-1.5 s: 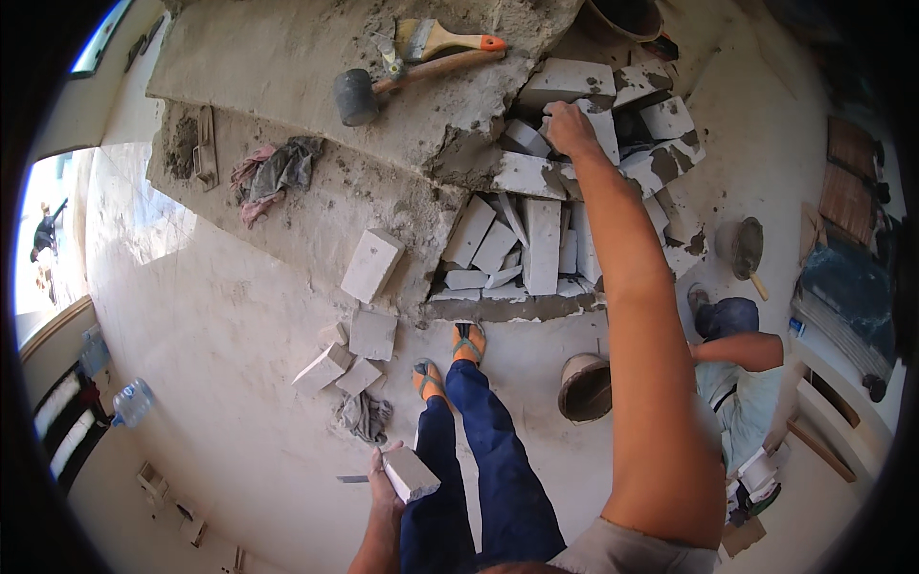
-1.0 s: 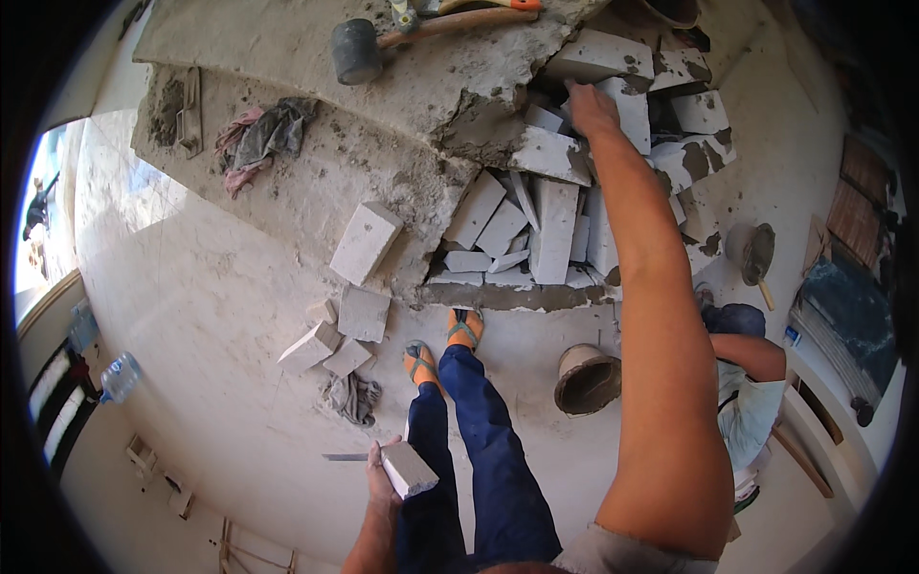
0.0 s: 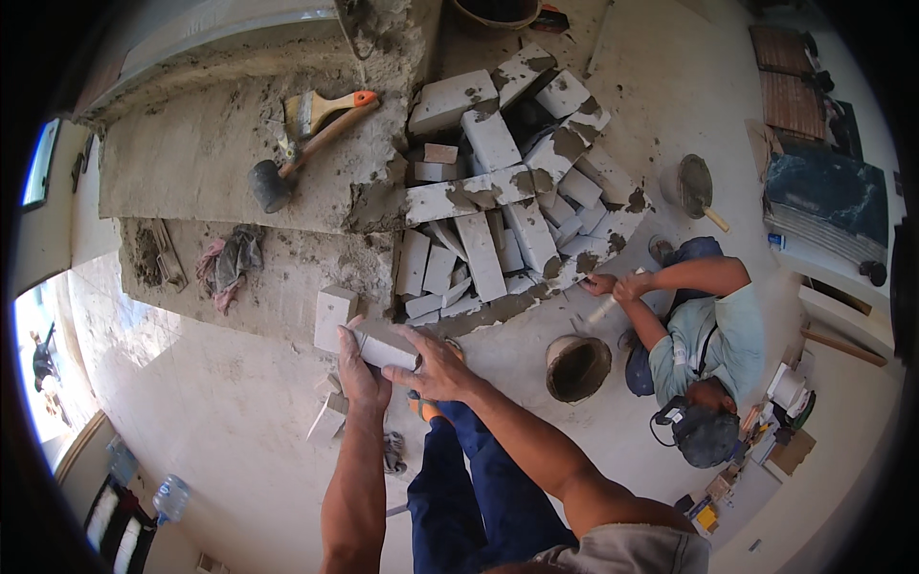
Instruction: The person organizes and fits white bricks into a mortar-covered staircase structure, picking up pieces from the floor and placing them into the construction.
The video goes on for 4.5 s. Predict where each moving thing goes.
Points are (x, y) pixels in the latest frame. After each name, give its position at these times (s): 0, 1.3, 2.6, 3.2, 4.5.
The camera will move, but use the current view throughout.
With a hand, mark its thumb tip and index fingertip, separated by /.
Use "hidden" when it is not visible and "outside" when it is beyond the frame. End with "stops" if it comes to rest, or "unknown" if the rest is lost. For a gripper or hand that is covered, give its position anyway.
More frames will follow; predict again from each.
short white brick: (386, 347) hidden hidden hidden (534, 120)
large white ribbed brick: (335, 317) (335, 317) (335, 317) (335, 317) (381, 433)
left hand: (339, 332)/(365, 318) (417, 461)/(417, 458) (365, 424)/(361, 427) (314, 359)/(296, 354) (382, 453)/(371, 434)
right hand: (388, 373)/(398, 326) (406, 387)/(410, 381) (339, 378)/(328, 367) (337, 396)/(328, 370) (450, 312)/(464, 288)

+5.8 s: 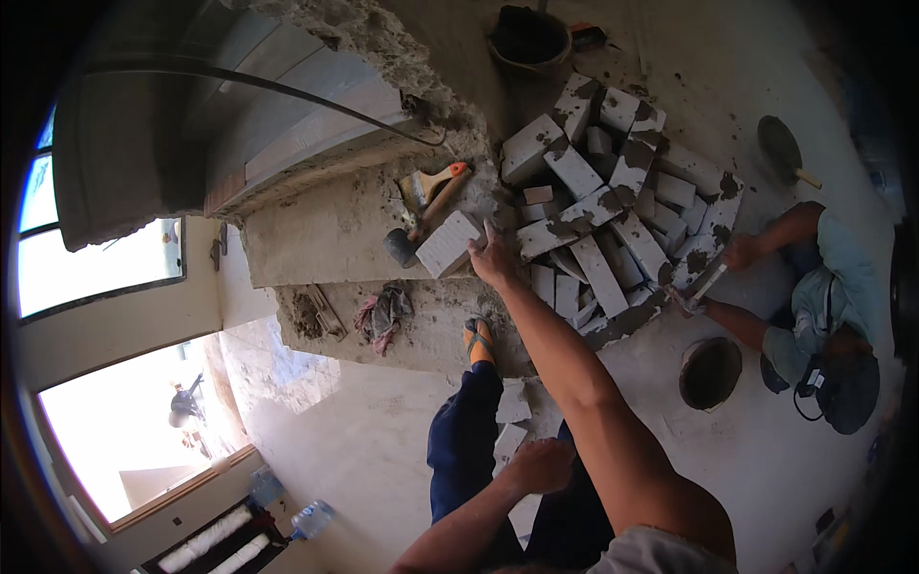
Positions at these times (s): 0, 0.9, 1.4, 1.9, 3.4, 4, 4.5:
large white ribbed brick: (449, 244) (448, 259) (448, 259) (448, 259) (448, 259) (421, 283) (588, 405)
left hand: (558, 470)/(557, 465) (577, 431)/(581, 427) (563, 438)/(573, 432) (569, 437)/(583, 429) (599, 457)/(603, 446) (587, 463)/(599, 455) (578, 464)/(577, 465)
right hand: (469, 242)/(487, 220) (600, 144)/(608, 137) (592, 137)/(595, 134) (596, 136)/(597, 136) (497, 199)/(503, 194) (444, 286)/(434, 253) (576, 403)/(614, 386)

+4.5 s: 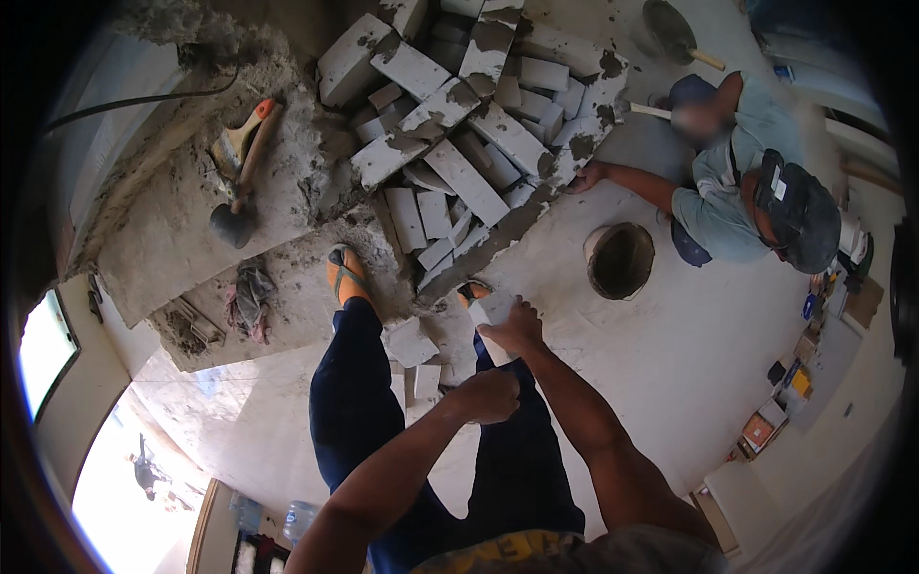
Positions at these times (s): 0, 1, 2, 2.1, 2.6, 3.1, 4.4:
large white ribbed brick: (495, 326) (506, 303) (410, 335) (410, 337) (419, 326) (432, 325) (478, 431)
rectangular white brick: (427, 382) (427, 382) (427, 382) (427, 382) (428, 376) (430, 377) (430, 438)
left hand: (505, 404)/(504, 404) (544, 410)/(546, 403) (472, 385)/(483, 383) (455, 382)/(469, 376) (425, 358)/(445, 359) (432, 380)/(437, 356) (447, 428)/(437, 409)
right hand: (481, 331)/(519, 300) (503, 292)/(491, 300) (431, 351)/(390, 340) (429, 354)/(389, 341) (410, 356)/(397, 319) (408, 347)/(406, 310) (451, 461)/(441, 451)

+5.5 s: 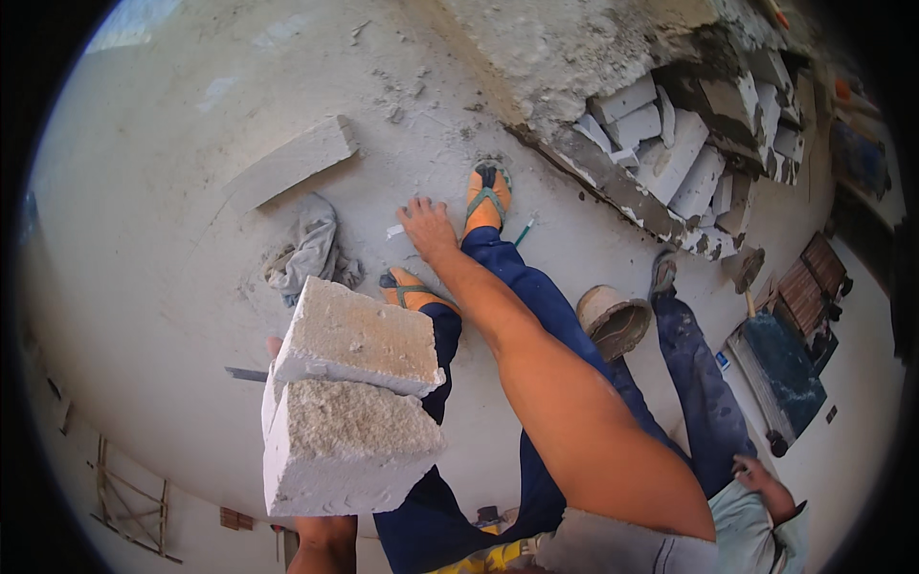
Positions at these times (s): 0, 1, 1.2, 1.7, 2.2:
large white ribbed brick: (352, 446) (390, 479) (469, 520) (642, 524) (716, 464)
rectangular white brick: (356, 342) (493, 374) (603, 389) (738, 307) (770, 283)
flat broken white brick: (402, 230) (660, 226) (762, 208) (806, 156) hidden
left hand: (283, 471)/(308, 446) (341, 394)/(411, 356) (521, 309)/(564, 291) (711, 194)/(692, 223) (753, 183)/(727, 218)
right hand: (417, 228)/(407, 211) (659, 244)/(666, 231) (763, 226)/(769, 229) (813, 163)/(819, 173) (806, 169)/(801, 169)

